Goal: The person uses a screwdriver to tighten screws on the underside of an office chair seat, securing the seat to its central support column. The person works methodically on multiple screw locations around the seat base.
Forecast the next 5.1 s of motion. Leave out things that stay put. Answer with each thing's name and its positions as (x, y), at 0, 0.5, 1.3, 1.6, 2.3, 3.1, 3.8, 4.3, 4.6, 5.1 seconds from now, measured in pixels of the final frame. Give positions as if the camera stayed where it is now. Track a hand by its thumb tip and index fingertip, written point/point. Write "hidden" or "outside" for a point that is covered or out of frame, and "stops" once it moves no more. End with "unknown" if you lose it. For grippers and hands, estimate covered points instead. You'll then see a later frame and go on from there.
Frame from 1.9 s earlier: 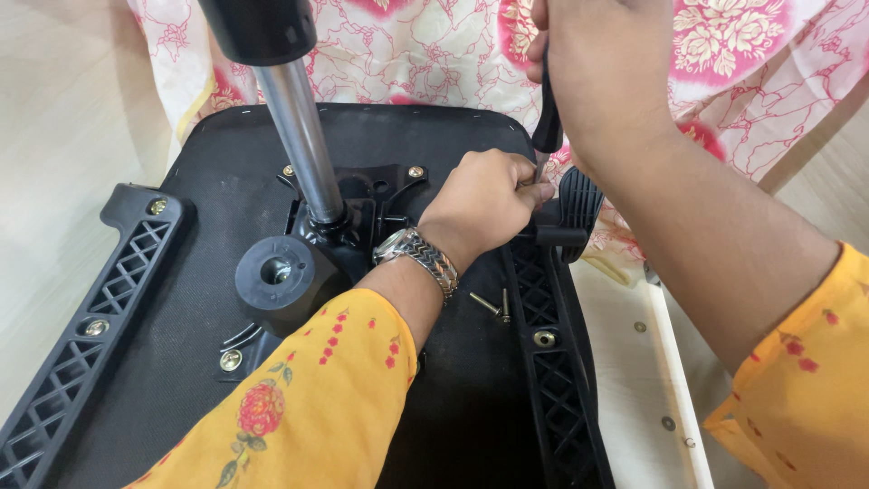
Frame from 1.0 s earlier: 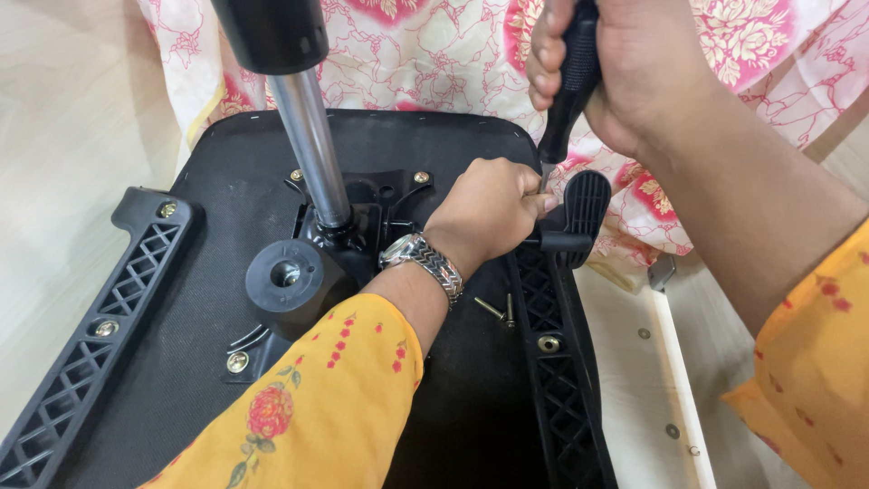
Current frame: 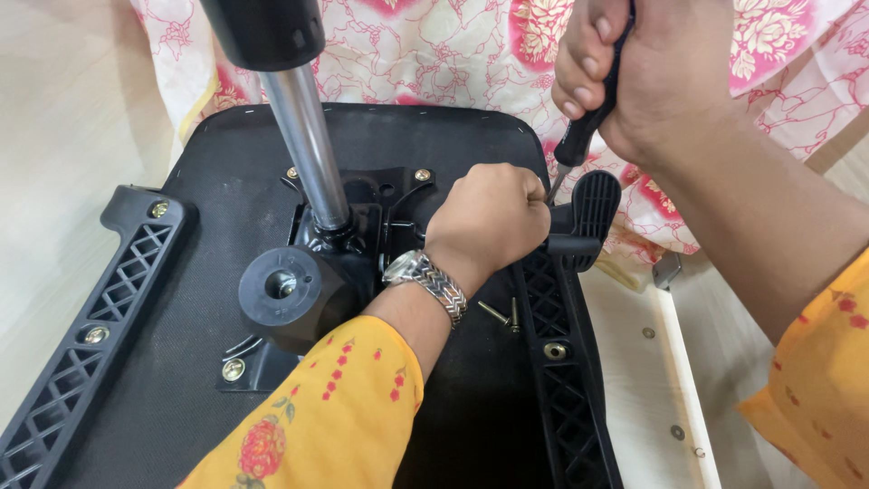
black-handled screwdriver: (587, 115) (578, 105) (580, 125) (584, 125) (704, 179) (520, 372) (495, 390) (502, 391) (501, 349) (397, 378)
left hand: (530, 209)/(538, 209) (560, 201)/(547, 190) (565, 197)/(540, 206) (564, 202)/(542, 204) (467, 245)/(472, 217) (426, 408)/(429, 376) (406, 415)/(405, 395) (412, 415)/(411, 399) (408, 413)/(407, 397) (407, 396)/(409, 379)
right hand: outside/(622, 37) outside outside/(604, 69) outside/(618, 76) outside/(846, 147) (529, 332)/(575, 277) (470, 340)/(514, 299) (508, 328)/(530, 323) (560, 320)/(564, 290) (398, 306)/(375, 299)

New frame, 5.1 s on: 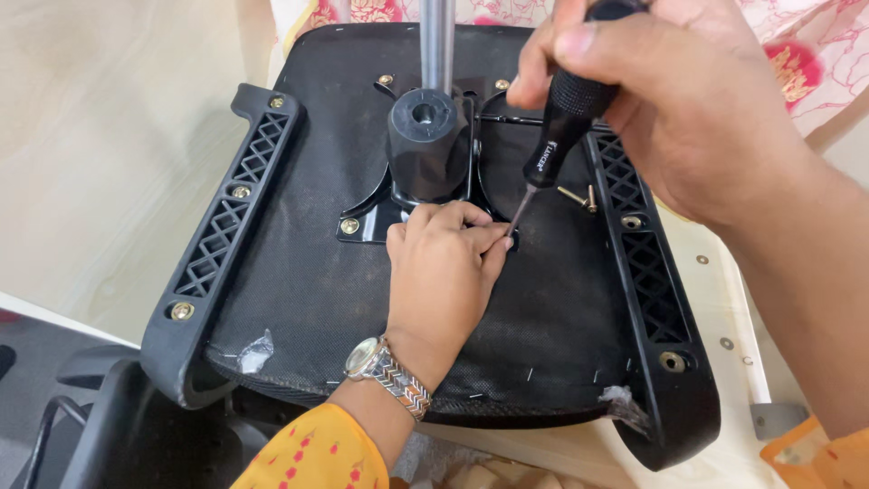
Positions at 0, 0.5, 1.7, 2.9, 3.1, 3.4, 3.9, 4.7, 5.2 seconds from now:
black-handled screwdriver: (562, 130) (569, 122) (584, 116) (575, 118) (591, 118) (588, 127) (579, 132) (597, 131) (614, 143)
left hand: (505, 242)/(507, 230) (510, 241)/(511, 234) (509, 237)/(503, 227) (507, 240)/(501, 229) (505, 241)/(492, 234) (504, 240)/(500, 224) (505, 241)/(498, 214) (506, 243)/(497, 223) (507, 244)/(499, 233)
right hand: (577, 61)/(560, 57) (574, 103)/(572, 45) (591, 102)/(584, 31) (606, 87)/(597, 29) (599, 84)/(589, 39) (594, 74)/(581, 41) (593, 70)/(626, 25) (628, 95)/(624, 9) (617, 141)/(608, 40)

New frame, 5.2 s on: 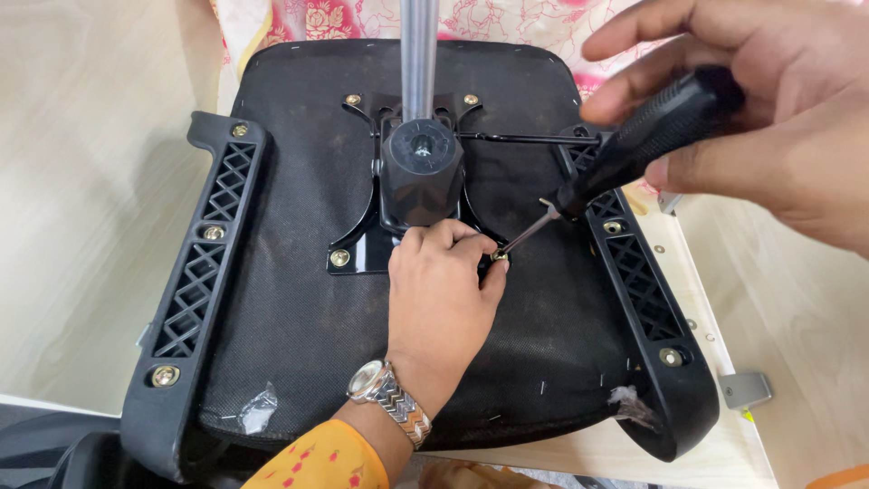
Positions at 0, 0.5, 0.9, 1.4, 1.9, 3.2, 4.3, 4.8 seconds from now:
black-handled screwdriver: (616, 163) (615, 175) (594, 172) (604, 167) (601, 163) (625, 168) (620, 206) (650, 172)
right hand: (618, 160)/(603, 64) (620, 197)/(622, 133) (627, 159)/(646, 87) (637, 157)/(626, 54) (630, 155)/(612, 65) (651, 92)/(688, 61) (636, 204)/(623, 158) (686, 164)/(670, 69)

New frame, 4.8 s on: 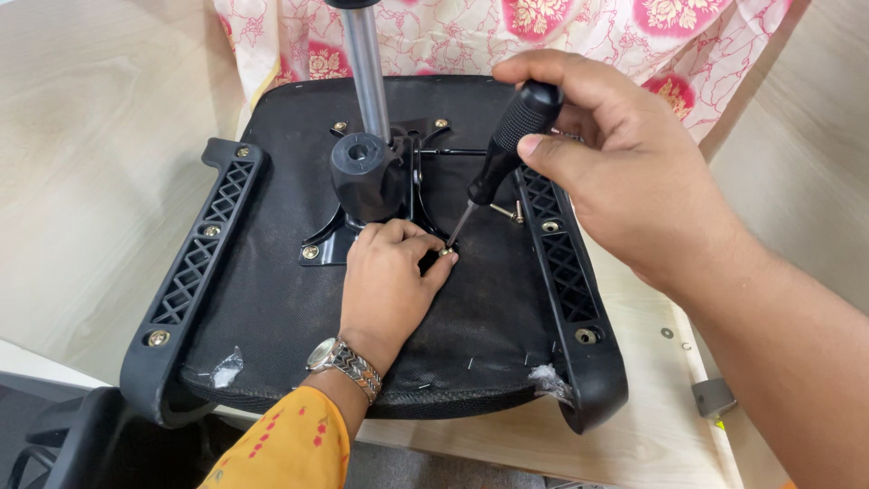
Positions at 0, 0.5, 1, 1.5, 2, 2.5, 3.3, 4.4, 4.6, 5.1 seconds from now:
black-handled screwdriver: (501, 158) (500, 171) (508, 199) (518, 173) (506, 171) (507, 169) (507, 175) (528, 172) (529, 180) (538, 182)
right hand: (524, 150)/(501, 83) (522, 155)/(505, 82) (523, 188)/(501, 125) (535, 155)/(526, 95) (526, 153)/(512, 104) (517, 145)/(501, 108) (536, 163)/(533, 109) (559, 168)/(525, 114) (558, 189)/(512, 126) (553, 179)/(558, 116)

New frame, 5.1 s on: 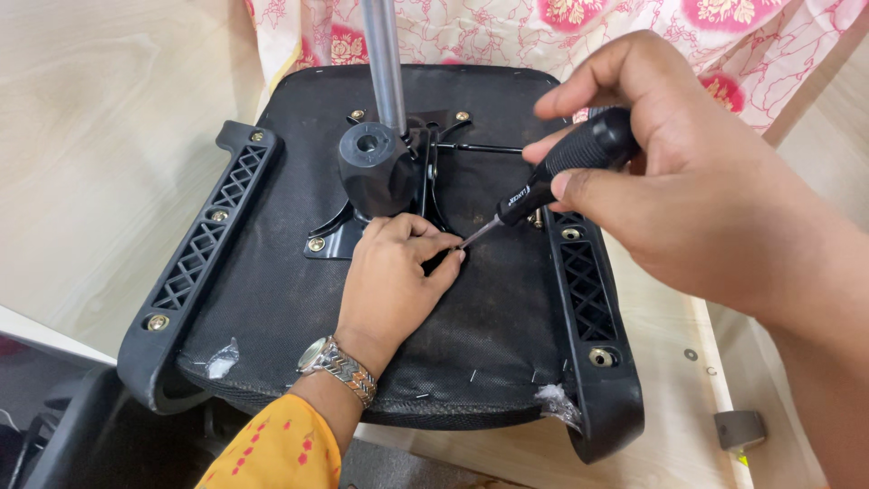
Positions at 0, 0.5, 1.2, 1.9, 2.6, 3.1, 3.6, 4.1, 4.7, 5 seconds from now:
black-handled screwdriver: (543, 182) (520, 165) (528, 156) (522, 159) (525, 172) (542, 187) (513, 196) (507, 197) (532, 211) (538, 214)
right hand: (559, 179)/(569, 109) (540, 178)/(530, 104) (553, 149)/(537, 79) (543, 150)/(530, 73) (542, 165)/(528, 109) (562, 180)/(546, 108) (551, 209)/(528, 142) (541, 202)/(544, 154) (568, 199)/(535, 126) (549, 187)/(561, 139)

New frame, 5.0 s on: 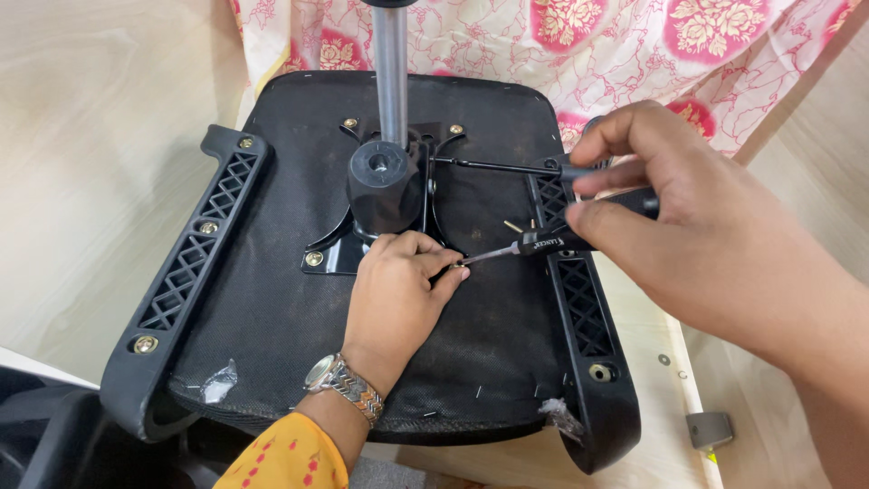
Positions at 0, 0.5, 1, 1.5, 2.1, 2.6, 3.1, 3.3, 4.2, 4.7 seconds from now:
black-handled screwdriver: (559, 238) (561, 220) (538, 186) (534, 196) (557, 206) (550, 212) (550, 192) (543, 214) (544, 213) (588, 208)
right hand: (574, 213)/(583, 166) (566, 237)/(599, 195) (553, 184)/(587, 114) (556, 185)/(558, 136) (568, 181)/(585, 157) (572, 203)/(566, 161) (587, 194)/(580, 129) (560, 206)/(570, 148) (577, 202)/(580, 146) (610, 189)/(613, 158)

